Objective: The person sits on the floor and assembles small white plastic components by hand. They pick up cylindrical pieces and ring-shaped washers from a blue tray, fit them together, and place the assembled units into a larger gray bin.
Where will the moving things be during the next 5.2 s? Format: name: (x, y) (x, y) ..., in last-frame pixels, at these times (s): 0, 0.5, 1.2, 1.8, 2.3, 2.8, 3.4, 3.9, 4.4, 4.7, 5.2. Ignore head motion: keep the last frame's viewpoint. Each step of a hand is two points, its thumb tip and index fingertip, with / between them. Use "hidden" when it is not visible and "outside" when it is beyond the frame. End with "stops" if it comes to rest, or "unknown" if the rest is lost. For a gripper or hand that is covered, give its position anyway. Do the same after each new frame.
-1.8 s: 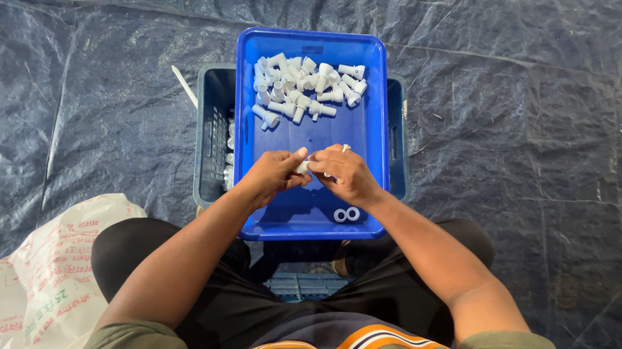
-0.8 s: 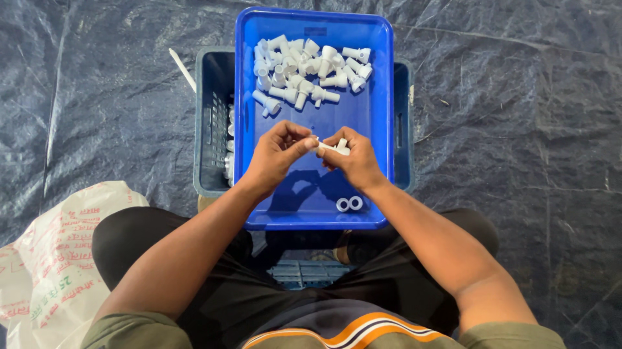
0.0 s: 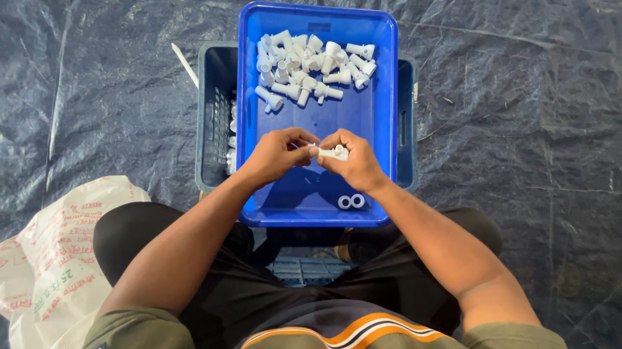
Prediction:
white plastic tap body with ring: (332, 152) (324, 142) (325, 143) (327, 145) (332, 145) (340, 147) (336, 142) (334, 138) (333, 141) stops
left hand: (314, 153)/(315, 146) (311, 147)/(313, 130) (306, 140)/(310, 129) (316, 157)/(316, 133) (323, 151)/(323, 135) (330, 160)/(335, 136) (325, 146)/(323, 132) (326, 150)/(322, 133) (324, 154)/(321, 127) (317, 153)/(313, 129) (313, 150)/(313, 136)
right hand: (317, 158)/(323, 149) (332, 156)/(333, 137) (332, 155)/(337, 138) (338, 145)/(335, 139) (343, 153)/(344, 139) (352, 139)/(348, 135) (349, 145)/(348, 133) (346, 150)/(345, 134) (349, 141)/(342, 134) (340, 153)/(337, 138) (338, 145)/(333, 138)

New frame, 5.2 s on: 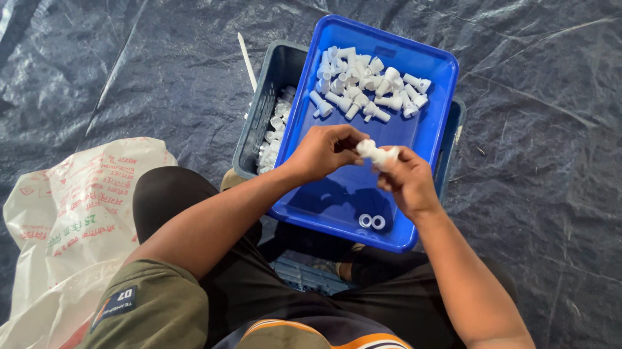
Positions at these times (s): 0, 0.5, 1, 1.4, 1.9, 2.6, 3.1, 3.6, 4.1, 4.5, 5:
white plastic tap body with ring: (377, 154) (371, 158) (371, 158) (291, 106) hidden hidden hidden hidden hidden hidden hidden
white plastic tap body: (321, 105) (321, 105) (321, 105) (321, 105) (321, 105) (379, 147) (398, 172) (386, 168) (428, 209) (442, 219) (425, 226)
white ring washer: (365, 220) (365, 220) (365, 220) (365, 220) (365, 220) (365, 220) (365, 220) (365, 220) (365, 220) (361, 204) (357, 190)
left hand: (359, 157)/(362, 145) (363, 156)/(363, 145) (363, 166)/(369, 148) (296, 115)/(284, 99) (300, 145)/(284, 136) (346, 157)/(331, 145) (354, 170)/(344, 152) (354, 180)/(350, 167) (355, 203)/(354, 192) (355, 204)/(363, 191) (351, 187)/(353, 178)
right hand: (383, 160)/(378, 152) (375, 172)/(384, 158) (383, 163)/(378, 158) (370, 166)/(378, 147) (359, 159)/(365, 129) (384, 159)/(380, 148) (384, 189)/(391, 169) (375, 168)/(377, 157) (408, 201)/(412, 186) (420, 212)/(438, 192) (407, 211)/(417, 195)

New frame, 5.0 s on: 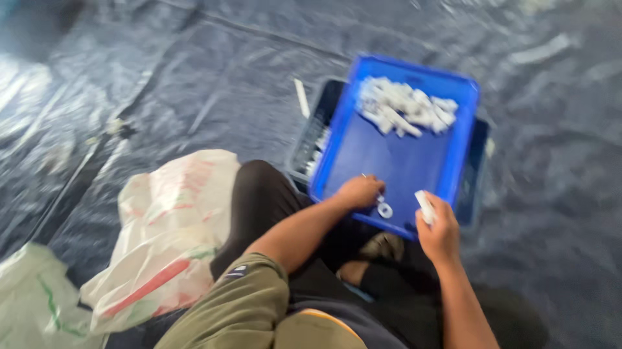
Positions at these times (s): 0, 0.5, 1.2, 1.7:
white plastic tap body: (426, 207) (391, 222) (378, 221) (390, 217)
white ring washer: (380, 199) (384, 208) (379, 213) (383, 205)
left hand: (377, 201)/(380, 193) (386, 200)/(390, 200) (383, 203)/(382, 206) (384, 213)/(382, 209)
right hand: (420, 209)/(427, 193) (398, 220)/(399, 207) (383, 220)/(387, 213) (389, 212)/(393, 207)

